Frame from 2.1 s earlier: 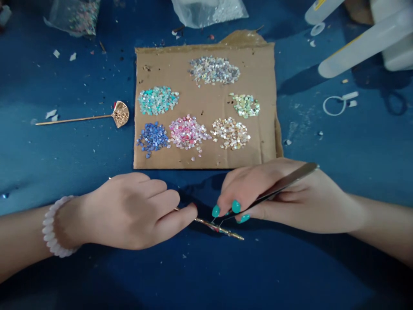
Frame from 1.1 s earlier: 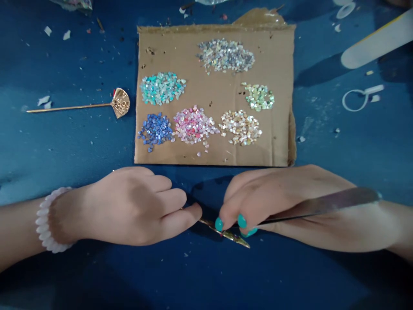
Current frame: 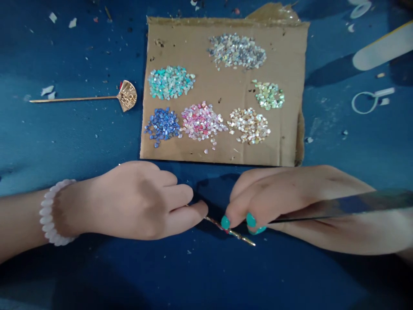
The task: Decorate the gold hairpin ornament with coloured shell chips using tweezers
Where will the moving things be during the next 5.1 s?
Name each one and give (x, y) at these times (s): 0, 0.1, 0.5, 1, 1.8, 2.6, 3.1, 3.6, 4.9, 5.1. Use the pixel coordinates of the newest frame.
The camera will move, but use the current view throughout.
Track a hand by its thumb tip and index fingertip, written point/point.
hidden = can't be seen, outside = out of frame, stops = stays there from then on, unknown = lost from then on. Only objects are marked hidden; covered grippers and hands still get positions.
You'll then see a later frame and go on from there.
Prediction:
curved metal tweezers: (316, 214) (316, 213) (312, 208) (317, 218) (300, 205) (300, 225) (300, 241) (303, 248) (312, 240) (313, 241)
left hand: (189, 202)/(199, 203) (188, 201)/(199, 204) (187, 201)/(196, 203) (189, 204)/(199, 205) (189, 206)/(193, 205) (189, 204)/(192, 206) (186, 200)/(194, 206) (183, 198)/(192, 206) (188, 212)/(200, 210) (191, 213)/(204, 209)
right hand: (285, 225)/(256, 243) (274, 224)/(252, 241) (271, 221)/(258, 243) (262, 231)/(257, 242) (295, 210)/(254, 234) (280, 233)/(256, 251) (273, 250)/(254, 247) (274, 258)/(255, 248) (289, 242)/(260, 254) (286, 241)/(260, 254)

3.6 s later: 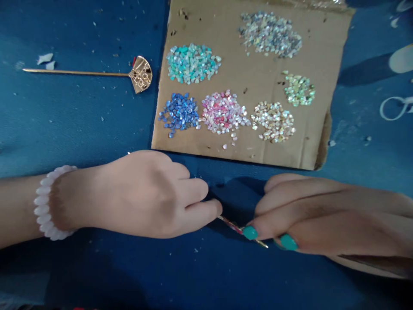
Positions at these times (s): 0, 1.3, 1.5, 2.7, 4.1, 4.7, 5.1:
gold leaf-shaped hairpin with shell chips: (228, 223) (230, 225) (231, 225) (233, 232) (228, 232) stops
curved metal tweezers: hidden hidden hidden (367, 227) (374, 248) (366, 239) (367, 250)
left hand: (196, 194)/(200, 203) (203, 209)/(211, 208) (206, 211)/(215, 207) (205, 208)/(211, 208) (197, 202)/(205, 209) stops

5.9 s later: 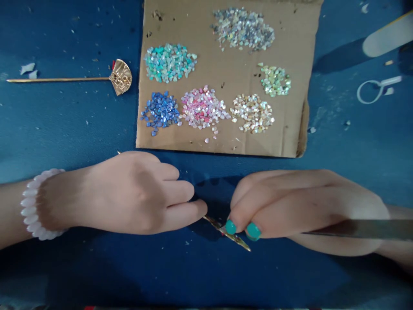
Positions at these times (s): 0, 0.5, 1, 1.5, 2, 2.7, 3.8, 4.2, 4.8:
gold leaf-shaped hairpin with shell chips: (214, 224) (214, 224) (214, 228) (214, 233) (216, 237) (213, 240) (213, 242) (213, 241) (210, 230)
curved metal tweezers: (329, 231) (325, 214) (320, 214) (316, 205) (305, 208) (319, 235) (317, 234) (323, 226) (322, 245)
left hand: (186, 197)/(190, 204) (189, 197)/(193, 203) (188, 201)/(191, 205) (186, 209)/(192, 208) (185, 207)/(181, 211) (183, 208)/(187, 213) (184, 213)/(186, 216) (184, 210)/(185, 213) (184, 204)/(188, 209)
right hand: (273, 239)/(259, 246) (274, 235)/(266, 245) (274, 236)/(257, 247) (272, 236)/(267, 250) (267, 246)/(259, 250) (275, 263)/(257, 269) (274, 258)/(260, 267) (271, 249)/(262, 256) (295, 242)/(266, 247)

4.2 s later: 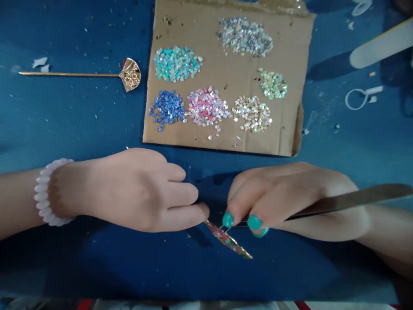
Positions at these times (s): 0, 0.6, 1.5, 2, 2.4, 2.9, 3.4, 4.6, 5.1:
gold leaf-shaped hairpin with shell chips: (216, 231) (213, 220) (212, 219) (213, 218) (215, 217) (216, 215) (220, 188) (251, 111) (245, 122)
curved metal tweezers: (319, 208) (318, 226) (315, 227) (313, 228) (320, 236) (326, 241) (369, 227) (386, 142) (383, 144)
left hand: (188, 202)/(188, 206) (189, 195)/(191, 202) (187, 194)/(190, 202) (192, 191)/(188, 205) (190, 187)/(187, 200) (190, 187)/(185, 199) (184, 173)/(194, 175) (258, 138)/(234, 148) (249, 142)/(240, 150)
right hand: (272, 231)/(264, 239) (294, 226)/(267, 232) unknown

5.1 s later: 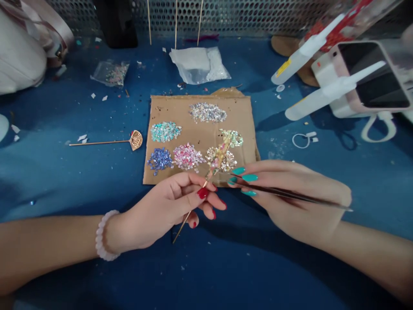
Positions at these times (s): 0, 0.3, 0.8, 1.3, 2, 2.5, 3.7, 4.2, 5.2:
curved metal tweezers: (282, 193) (278, 187) (275, 189) (282, 192) (288, 192) (289, 198) stops
right hand: (243, 184)/(237, 187) (239, 180)/(237, 182) (240, 183)/(233, 184) (240, 186)/(237, 186) (244, 183)/(241, 189) (243, 190)/(242, 197) (243, 194)/(243, 197) (243, 187)/(244, 192) (244, 193)/(246, 196)

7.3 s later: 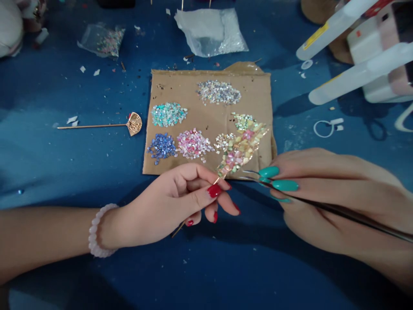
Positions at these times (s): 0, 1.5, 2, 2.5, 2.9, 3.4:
gold leaf-shaped hairpin with shell chips: (222, 175) (223, 175) (222, 175) (219, 171) (217, 167) (220, 164)
curved metal tweezers: (326, 208) hidden hidden (317, 206) (327, 190) (322, 195)
left hand: (218, 189)/(224, 192) (222, 191)/(225, 195) (224, 190)/(228, 194) (219, 182)/(223, 190) (222, 185)/(236, 185) (221, 183)/(235, 178)

